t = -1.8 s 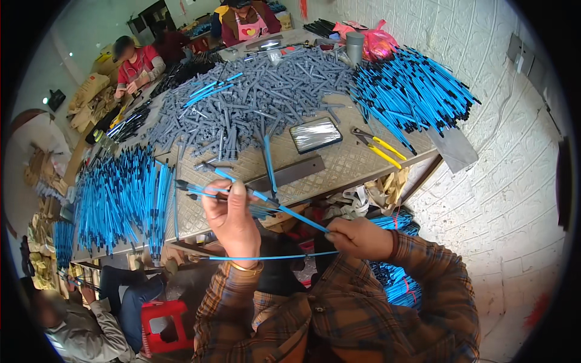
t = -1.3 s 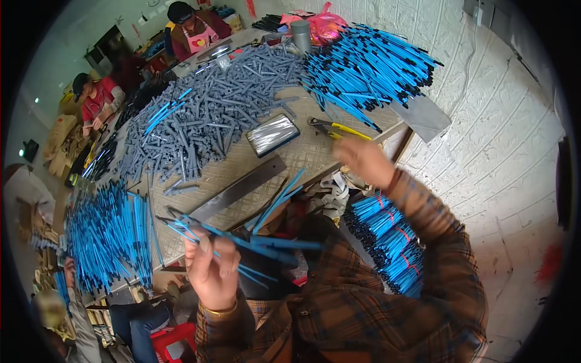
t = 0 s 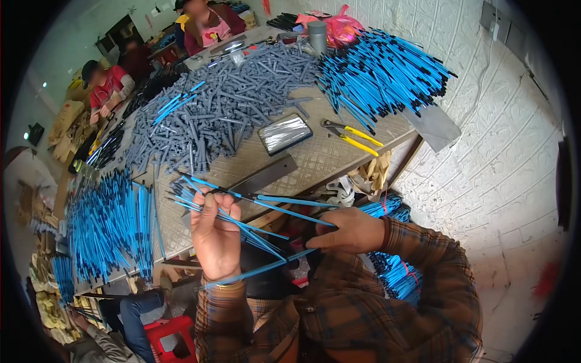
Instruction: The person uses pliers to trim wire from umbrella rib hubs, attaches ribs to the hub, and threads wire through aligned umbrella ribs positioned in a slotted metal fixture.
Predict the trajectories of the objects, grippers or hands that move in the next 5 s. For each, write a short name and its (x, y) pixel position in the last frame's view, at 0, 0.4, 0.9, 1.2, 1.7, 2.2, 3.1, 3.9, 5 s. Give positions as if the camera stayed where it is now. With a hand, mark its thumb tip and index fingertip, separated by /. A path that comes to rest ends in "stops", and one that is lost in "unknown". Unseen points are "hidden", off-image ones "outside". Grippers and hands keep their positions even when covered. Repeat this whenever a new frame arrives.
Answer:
bundle of blue umbrella ribs: (227, 222) (223, 232) (226, 240) (217, 209) (221, 220) (219, 247) (218, 249) (225, 236) (221, 255)
blue folding umbrella rib: (259, 201) (243, 222) hidden hidden hidden hidden hidden hidden hidden
blue folding umbrella rib: hidden hidden (325, 95) (242, 192) (256, 196) hidden hidden hidden hidden
blue folding umbrella rib: hidden hidden hidden hidden hidden hidden (327, 75) (246, 228) hidden
left hand: (210, 197)/(207, 189) (206, 221)/(210, 214) (218, 231)/(225, 212) (214, 200)/(209, 191) (211, 205)/(204, 200) (207, 255)/(218, 249) (222, 255)/(226, 235) (204, 236)/(198, 223) (221, 253)/(227, 238)
right hand: (327, 251)/(306, 237) (335, 175)/(328, 163) (353, 125)/(354, 123) (317, 229)/(318, 224) (317, 221)/(310, 207) (367, 101)/(370, 99) (349, 96)/(354, 95) (322, 165)/(323, 163) (358, 106)/(363, 103)

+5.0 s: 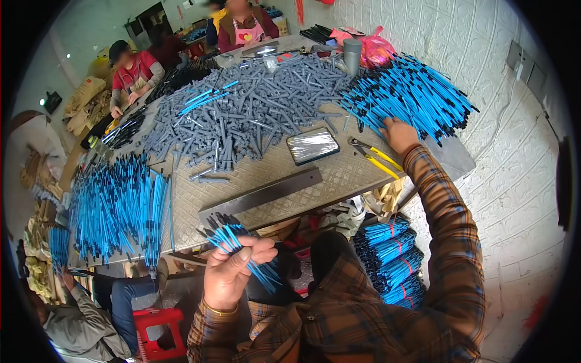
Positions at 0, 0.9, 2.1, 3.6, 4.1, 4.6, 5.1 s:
bundle of blue umbrella ribs: (243, 254) (233, 251) (250, 236) (239, 246) (230, 228) (225, 249) (243, 228)
blue folding umbrella rib: hidden hidden hidden (359, 112) (264, 208) (258, 239) hidden
left hand: (244, 253)/(252, 238) (234, 252)/(238, 230) (225, 226)/(226, 215) (235, 245)/(239, 229) (233, 218)/(222, 210) (232, 241)/(223, 233) (247, 226)/(246, 217)
right hand: (385, 127)/(390, 124) (379, 121)/(385, 130) (312, 257)/(315, 278) (368, 136)/(368, 124) (301, 246)/(299, 234) (294, 263)/(296, 255) (299, 265)/(299, 257)

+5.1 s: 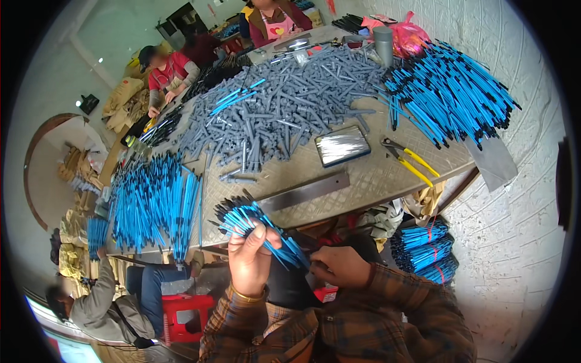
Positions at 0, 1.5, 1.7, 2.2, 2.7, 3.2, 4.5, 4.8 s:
bundle of blue umbrella ribs: (259, 231) (207, 301) (222, 301) (253, 272) (264, 232) (264, 218) stops
left hand: (258, 232)/(258, 222) (164, 281)/(159, 266) (222, 316)/(208, 302) (230, 282)/(211, 268) (278, 246)/(283, 238) (276, 234)/(280, 223) (276, 227)/(278, 216) (279, 229)/(281, 218)
right hand: (315, 270)/(316, 262) (261, 293)/(233, 250) (278, 291)/(252, 251) (291, 247)/(269, 245) (338, 144)/(336, 138) (340, 137)/(342, 133) (277, 208)/(268, 200) (276, 209)/(268, 203)

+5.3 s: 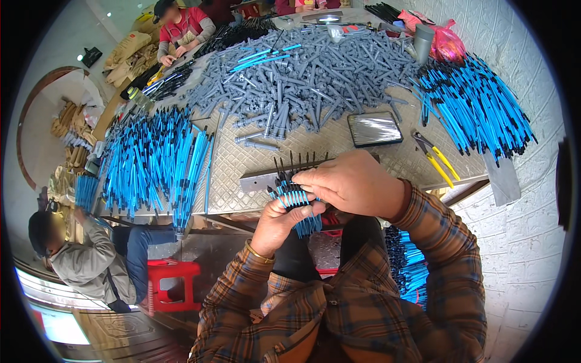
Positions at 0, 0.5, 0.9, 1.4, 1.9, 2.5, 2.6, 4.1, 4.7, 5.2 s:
thin silver wire: (292, 185) (285, 189) (286, 189) (285, 200) hidden hidden hidden (294, 189) (296, 196) (301, 198)
left hand: (308, 210)/(313, 197) (310, 213)/(317, 201) (310, 211)/(317, 200) (312, 217)/(320, 207) (317, 214)/(321, 205) (301, 210)/(311, 202) (303, 208)/(314, 200) (306, 207)/(317, 204) (311, 215)/(320, 208) (313, 217)/(322, 208)
right hand: (313, 192)/(302, 180) (307, 196)/(294, 186) (311, 195)/(291, 186) (308, 204)/(297, 195) (293, 205)/(291, 197) (358, 115)/(361, 112) (366, 118)/(368, 114) (346, 190)/(337, 181) (349, 200)/(341, 187) (344, 199)/(335, 187)

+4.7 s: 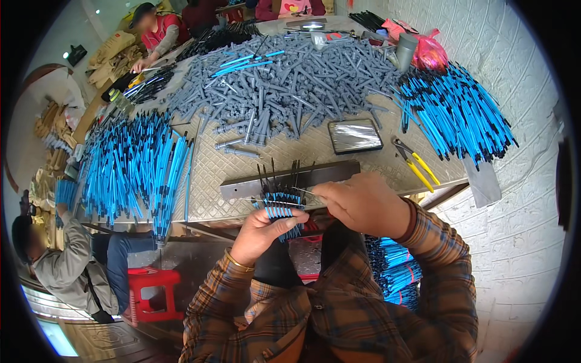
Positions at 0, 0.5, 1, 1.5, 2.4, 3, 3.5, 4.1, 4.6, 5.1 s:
thin silver wire: (278, 202) (283, 205) (283, 206) (281, 210) (279, 214) (283, 216) (283, 218) (278, 219) (276, 218) (271, 207)
thin silver wire: (307, 191) (302, 191) (300, 191) (301, 193) (289, 191) (284, 195) (284, 200) (279, 197) (279, 198) (276, 188)
left hand: (294, 222)/(302, 214) (295, 224)/(304, 215) (295, 224)/(304, 215) (297, 227)/(305, 219) (299, 232)/(308, 220) (295, 229)/(304, 220) (295, 230)/(305, 222) (296, 236)/(303, 222) (295, 241)/(303, 223) (294, 232)/(303, 219)
right hand: (332, 206)/(323, 194) (327, 205)/(317, 193) (326, 208)/(310, 192) (323, 212)/(312, 193) (308, 202)/(294, 185) (304, 204)/(284, 193) (299, 203)/(286, 198) (292, 206)/(284, 193) (293, 206)/(293, 199) (289, 196)/(278, 186)

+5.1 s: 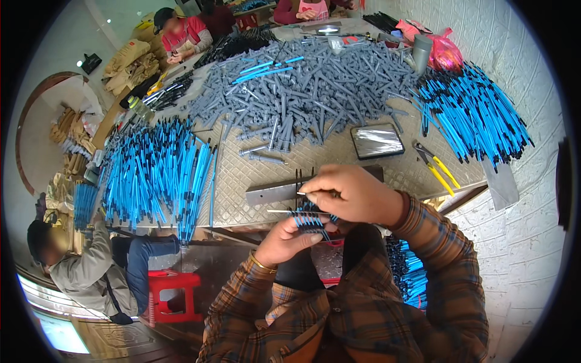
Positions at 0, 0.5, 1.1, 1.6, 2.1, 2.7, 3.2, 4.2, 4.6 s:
bundle of blue umbrella ribs: (310, 216) (308, 219) (310, 225) (310, 226) (312, 229) (312, 227) (312, 230) (306, 211) (306, 215)
thin silver wire: (298, 212) (306, 217) (309, 225) (307, 228) (314, 229) (316, 228) (309, 219) (296, 200) (295, 216)
right hand: (316, 202)/(305, 192) (317, 205)/(299, 198) (317, 216)/(301, 210) (314, 215)/(302, 211) (314, 220)/(304, 215) (312, 219)/(307, 210) (299, 217)/(299, 212) (329, 189)/(330, 182) (381, 141)/(382, 138)

